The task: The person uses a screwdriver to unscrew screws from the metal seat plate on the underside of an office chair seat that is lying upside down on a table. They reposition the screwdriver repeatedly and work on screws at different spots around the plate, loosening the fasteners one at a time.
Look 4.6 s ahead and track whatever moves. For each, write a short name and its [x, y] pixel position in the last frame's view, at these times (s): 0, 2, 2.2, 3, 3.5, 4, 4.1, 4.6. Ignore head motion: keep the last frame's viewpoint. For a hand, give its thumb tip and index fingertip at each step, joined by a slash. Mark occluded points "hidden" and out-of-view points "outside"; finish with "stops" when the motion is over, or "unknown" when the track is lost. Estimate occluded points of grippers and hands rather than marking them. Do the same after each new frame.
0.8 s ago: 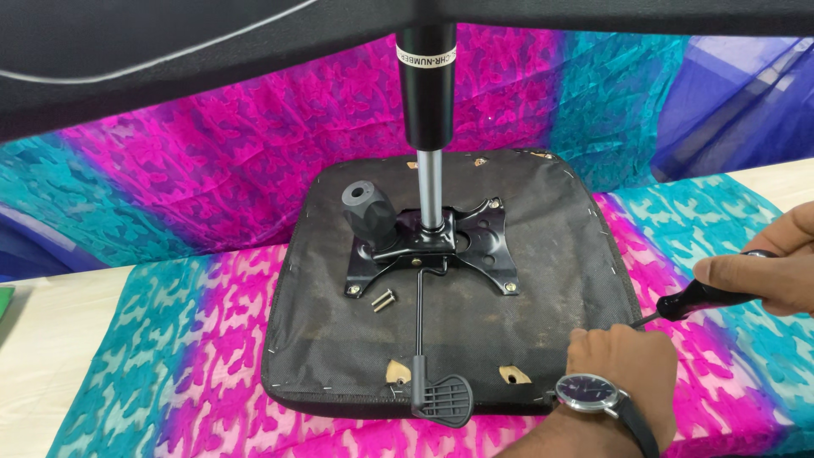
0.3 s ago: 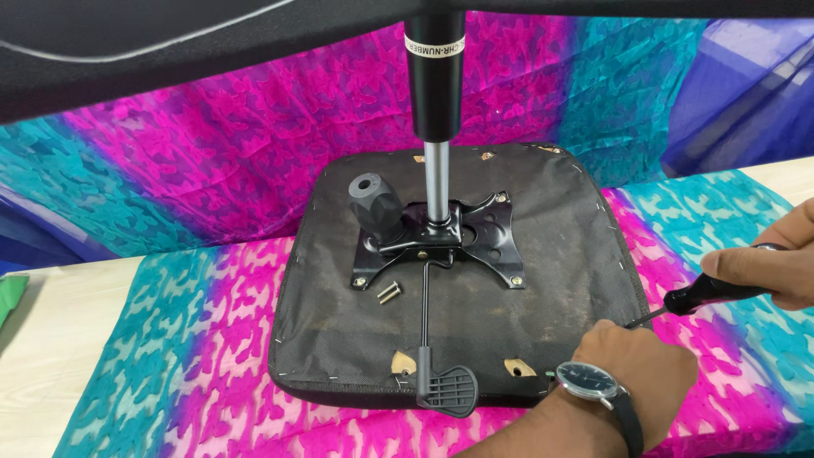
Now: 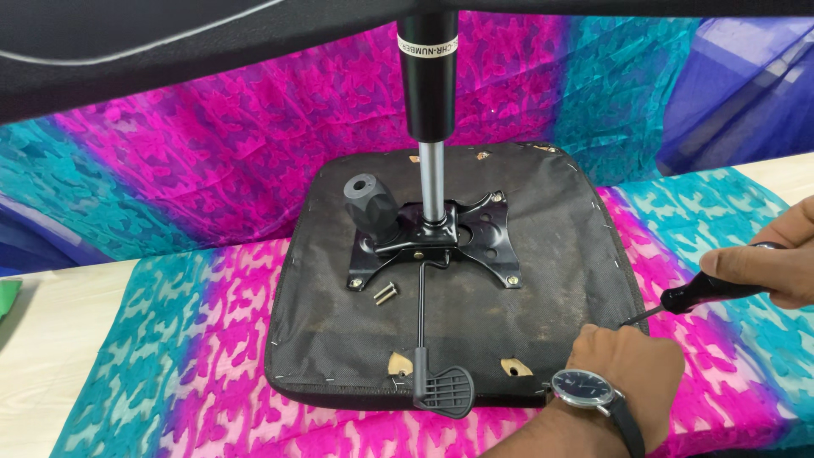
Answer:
black-handled screwdriver: [693, 294] hidden [694, 307] [697, 314] [704, 320] [691, 322] [694, 328] [702, 344]
left hand: [653, 392]/[652, 387] [629, 365]/[618, 349] [627, 378]/[597, 342] [637, 379]/[642, 375] [640, 387]/[635, 378] [670, 365]/[689, 329] [668, 367]/[680, 334] [685, 370]/[700, 329]

